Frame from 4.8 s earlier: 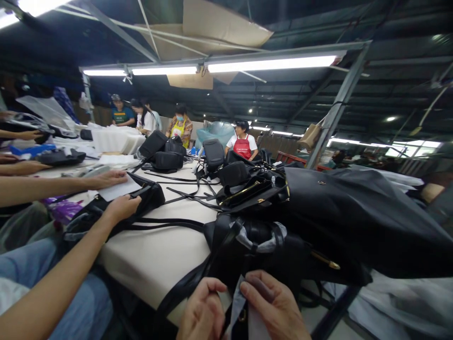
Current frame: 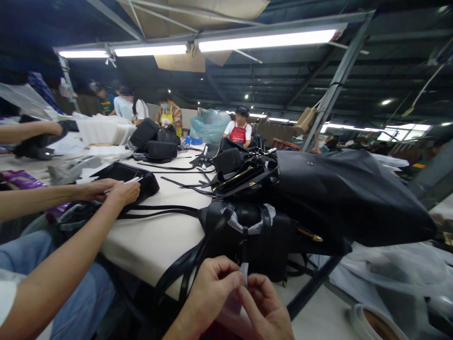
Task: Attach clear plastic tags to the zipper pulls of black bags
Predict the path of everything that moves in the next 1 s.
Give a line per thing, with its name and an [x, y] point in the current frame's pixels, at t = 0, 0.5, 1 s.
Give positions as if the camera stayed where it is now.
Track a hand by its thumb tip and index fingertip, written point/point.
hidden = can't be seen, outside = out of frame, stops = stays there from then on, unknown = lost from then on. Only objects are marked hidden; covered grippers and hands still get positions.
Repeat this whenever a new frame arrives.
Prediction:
right hand: [240, 285]/[242, 286] [263, 276]/[250, 269] [252, 274]/[246, 281]

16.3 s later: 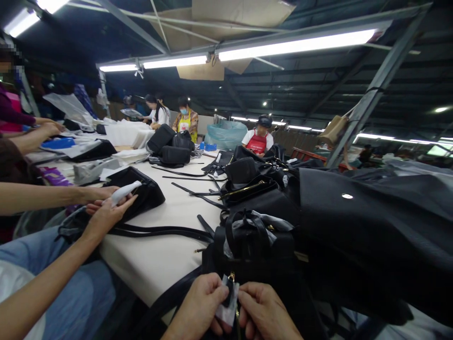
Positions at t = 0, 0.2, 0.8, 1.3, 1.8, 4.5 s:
left hand: [236, 282]/[229, 297] [236, 281]/[230, 296] [231, 290]/[229, 299] [225, 285]/[227, 297] [220, 289]/[225, 306] [235, 290]/[231, 300]
right hand: [230, 290]/[233, 308] [228, 287]/[229, 306] [226, 285]/[229, 304] [232, 284]/[227, 298] [230, 284]/[226, 301] [267, 334]/outside

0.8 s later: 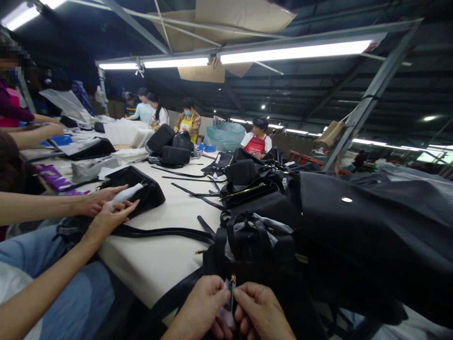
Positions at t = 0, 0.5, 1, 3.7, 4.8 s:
small clear plastic sleeve: [227, 306] [227, 305] [229, 293] [226, 306] [232, 291]
left hand: [234, 291]/[232, 300] [227, 286]/[229, 297] [223, 290]/[228, 306] [238, 291]/[233, 301] [232, 290]/[234, 294]
right hand: [229, 285]/[231, 304] [234, 285]/[229, 299] [232, 285]/[228, 301] [274, 332]/outside [240, 292]/[245, 310]

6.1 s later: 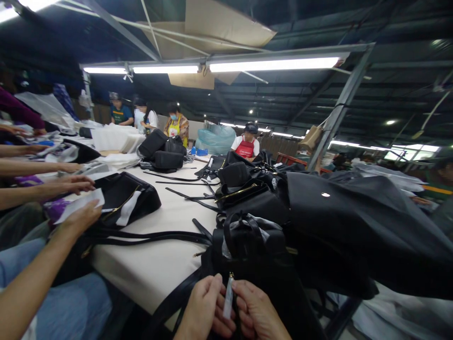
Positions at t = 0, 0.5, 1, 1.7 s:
small clear plastic sleeve: [228, 298] [226, 304] [229, 303] [229, 309]
left hand: [223, 269]/[226, 294] [227, 280]/[223, 292] [235, 289]/[230, 294] [231, 292]/[227, 292]

